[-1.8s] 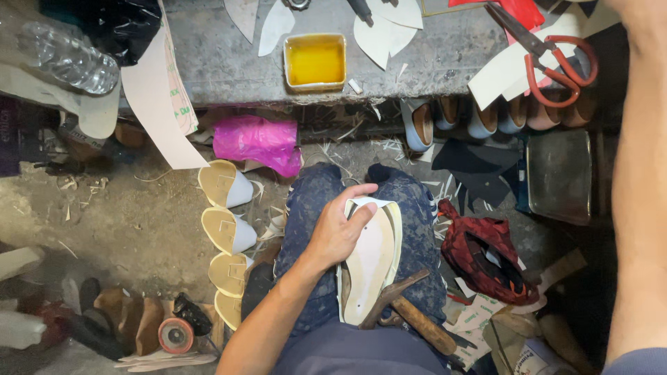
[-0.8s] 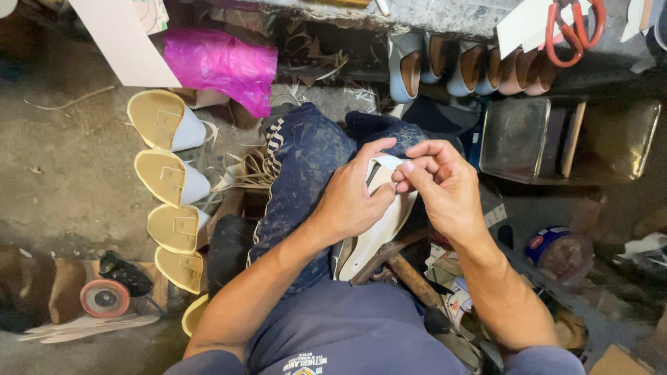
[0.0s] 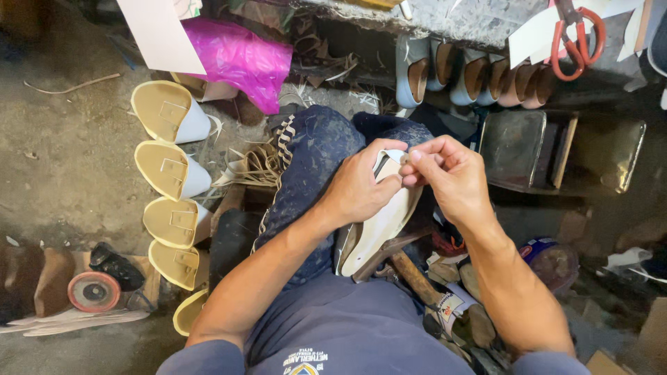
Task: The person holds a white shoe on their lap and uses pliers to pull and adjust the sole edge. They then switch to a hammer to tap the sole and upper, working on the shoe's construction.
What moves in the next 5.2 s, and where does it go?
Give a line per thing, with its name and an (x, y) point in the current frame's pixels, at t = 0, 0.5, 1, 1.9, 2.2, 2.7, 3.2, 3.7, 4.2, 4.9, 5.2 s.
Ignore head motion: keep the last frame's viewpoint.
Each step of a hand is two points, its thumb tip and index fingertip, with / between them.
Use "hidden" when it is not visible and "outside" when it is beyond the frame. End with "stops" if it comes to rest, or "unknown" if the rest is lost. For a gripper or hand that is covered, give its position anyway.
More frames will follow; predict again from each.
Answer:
white strap shoe on a last: (377, 217) (380, 214) (382, 212) (412, 225) (379, 160) (378, 152) (453, 225) (451, 232) (415, 148) (387, 173) (385, 188)
wooden-handled hammer: (409, 271) (439, 259) (484, 179) (516, 23) (514, 20) (516, 65) stops
black-handled pincer pliers: hidden (415, 277) (415, 277) (415, 277) (415, 277) (428, 285) (514, 333) (534, 345) (454, 303) (396, 265) (396, 278)
left hand: (399, 177)/(406, 144) (395, 175)/(401, 148) (399, 173)/(400, 142) (371, 246)/(362, 192) (318, 213)/(312, 186) (420, 171)/(443, 112) (421, 249)/(495, 196) (434, 261)/(512, 221) (436, 174)/(461, 111) (340, 214)/(342, 186) (337, 222)/(351, 209)
right hand: (412, 153)/(410, 151) (431, 270)/(441, 246) (464, 186)/(451, 170) (498, 40)/(509, 11) (499, 56)/(529, 15) (416, 274)/(413, 265) (469, 316)/(445, 275) (490, 337)/(479, 344) (426, 296)/(406, 275) (387, 265)/(378, 245) (397, 285)/(387, 269)

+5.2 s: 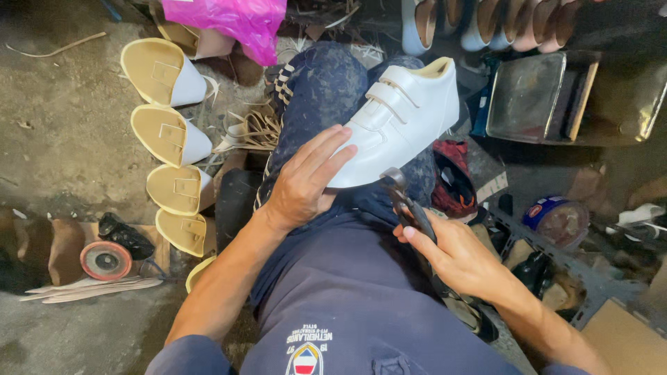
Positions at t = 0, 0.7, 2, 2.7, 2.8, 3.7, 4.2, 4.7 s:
white strap shoe on a last: (394, 123) (396, 85) (408, 94) (405, 90) (396, 97) (371, 118) (379, 115) (379, 102)
black-handled pincer pliers: (409, 211) (401, 131) (401, 189) (410, 168) (437, 181) (494, 181) (500, 168) (489, 165)
left hand: (344, 165)/(359, 147) (348, 124)/(344, 97) (367, 113)/(365, 87) (348, 130)/(358, 90) (351, 133)/(361, 82) (394, 145)/(412, 90) (398, 144)/(417, 92) (404, 127)/(428, 83)
right hand: (408, 229)/(397, 215) (400, 172)/(401, 158) (395, 192)/(396, 144) (391, 155)/(392, 121) (410, 174)/(440, 130) (434, 186)/(436, 155) (442, 181)/(444, 182) (435, 179)/(415, 191)

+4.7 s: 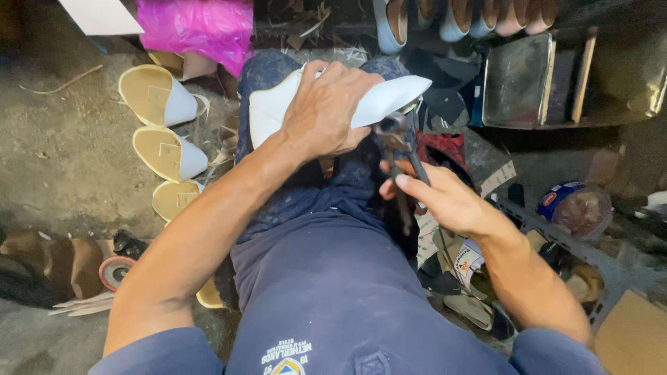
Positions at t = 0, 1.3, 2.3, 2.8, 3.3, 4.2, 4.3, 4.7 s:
white strap shoe on a last: (336, 107) (335, 107) (331, 118) (337, 110) (350, 106) (344, 116) (341, 122) (334, 118)
black-handled pincer pliers: (402, 165) (432, 132) (407, 151) (410, 145) (413, 134) (404, 160) (403, 162) (401, 151)
left hand: (365, 129)/(380, 84) (365, 135)/(377, 78) (366, 129)/(377, 94) (372, 127)/(370, 90) (378, 117)/(384, 79) (369, 140)/(403, 96) (366, 150)/(399, 99) (388, 123)/(387, 99)
right hand: (399, 178)/(384, 191) (425, 146)/(429, 163) (407, 175)/(404, 158) (409, 164)/(413, 172) (412, 154)/(415, 170) (403, 172)/(407, 170) (404, 173)/(410, 174) (400, 161)/(408, 164)

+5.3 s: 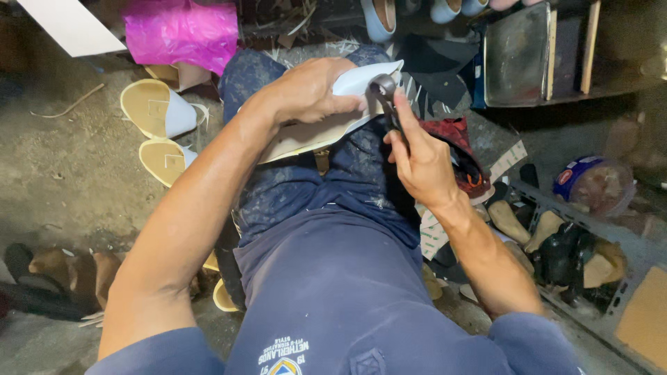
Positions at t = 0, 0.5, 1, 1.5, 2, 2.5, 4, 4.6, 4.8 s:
white strap shoe on a last: (328, 112) (323, 109) (325, 109) (353, 163) (293, 147) (307, 122) (311, 133) (314, 129) (317, 126)
black-handled pincer pliers: (393, 112) (395, 116) (384, 131) (448, 138) (432, 178) (415, 157) (410, 150) stops
left hand: (360, 107)/(354, 91) (356, 117)/(363, 75) (357, 113)/(365, 69) (337, 233)/(333, 214) (240, 179)/(217, 116) (275, 115)/(298, 83) (275, 123)/(333, 82) (280, 114)/(330, 78) (284, 111)/(323, 81)
right hand: (394, 135)/(400, 96) (393, 139)/(404, 104) (390, 149)/(391, 108) (432, 139)/(425, 139) (419, 187)/(405, 187) (407, 157)/(397, 158) (404, 151)/(392, 153) stops

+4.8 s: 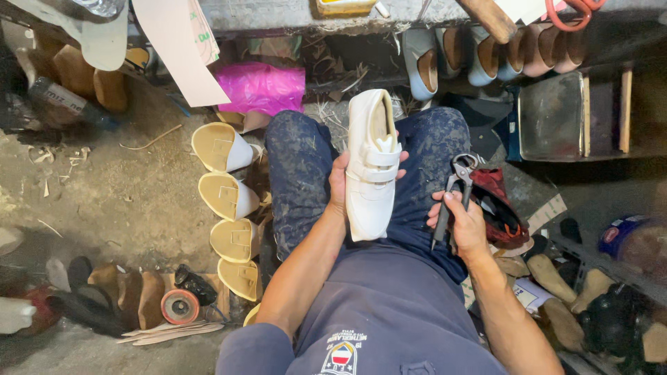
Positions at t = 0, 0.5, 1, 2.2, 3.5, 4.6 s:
white strap shoe on a last: (372, 167) (402, 169) (420, 189) (357, 161) (374, 153) (392, 158)
black-handled pincer pliers: (454, 196) (464, 188) (477, 261) (464, 219) (454, 207) (463, 211)
left hand: (347, 153)/(379, 130) (426, 168)/(395, 123) (418, 214)/(432, 154) (326, 131)/(357, 109) (340, 154)/(344, 114) (383, 219)/(351, 132)
right hand: (446, 196)/(435, 197) (455, 206)/(445, 203) (483, 284)/(456, 262) (465, 214)/(445, 210) (452, 204)/(437, 200) (447, 226)/(441, 209)

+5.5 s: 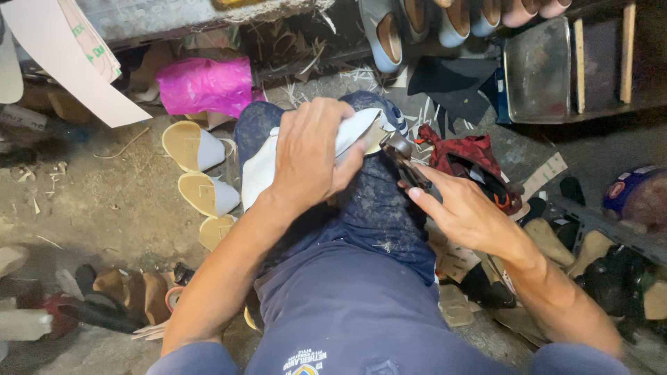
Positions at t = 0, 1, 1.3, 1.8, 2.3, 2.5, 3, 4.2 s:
white strap shoe on a last: (311, 154) (312, 170) (314, 157) (316, 163) (316, 173) (320, 164) (326, 148) (329, 160)
black-handled pincer pliers: (410, 170) (419, 192) (413, 176) (415, 196) (418, 202) (416, 196) (417, 175) (416, 195)
left hand: (365, 145)/(351, 117) (365, 173)/(372, 138) (364, 162)/(375, 123) (367, 168)/(380, 135) (370, 175)/(382, 147) (370, 172)/(382, 140) (375, 156)/(388, 119) (382, 181)/(396, 143)
right hand: (410, 189)/(400, 166) (419, 210)/(418, 217) (408, 192)/(411, 203) (417, 215)/(414, 190) (418, 223)/(416, 219) (416, 216)/(417, 234) (413, 189)/(413, 206) (415, 203)/(418, 214)

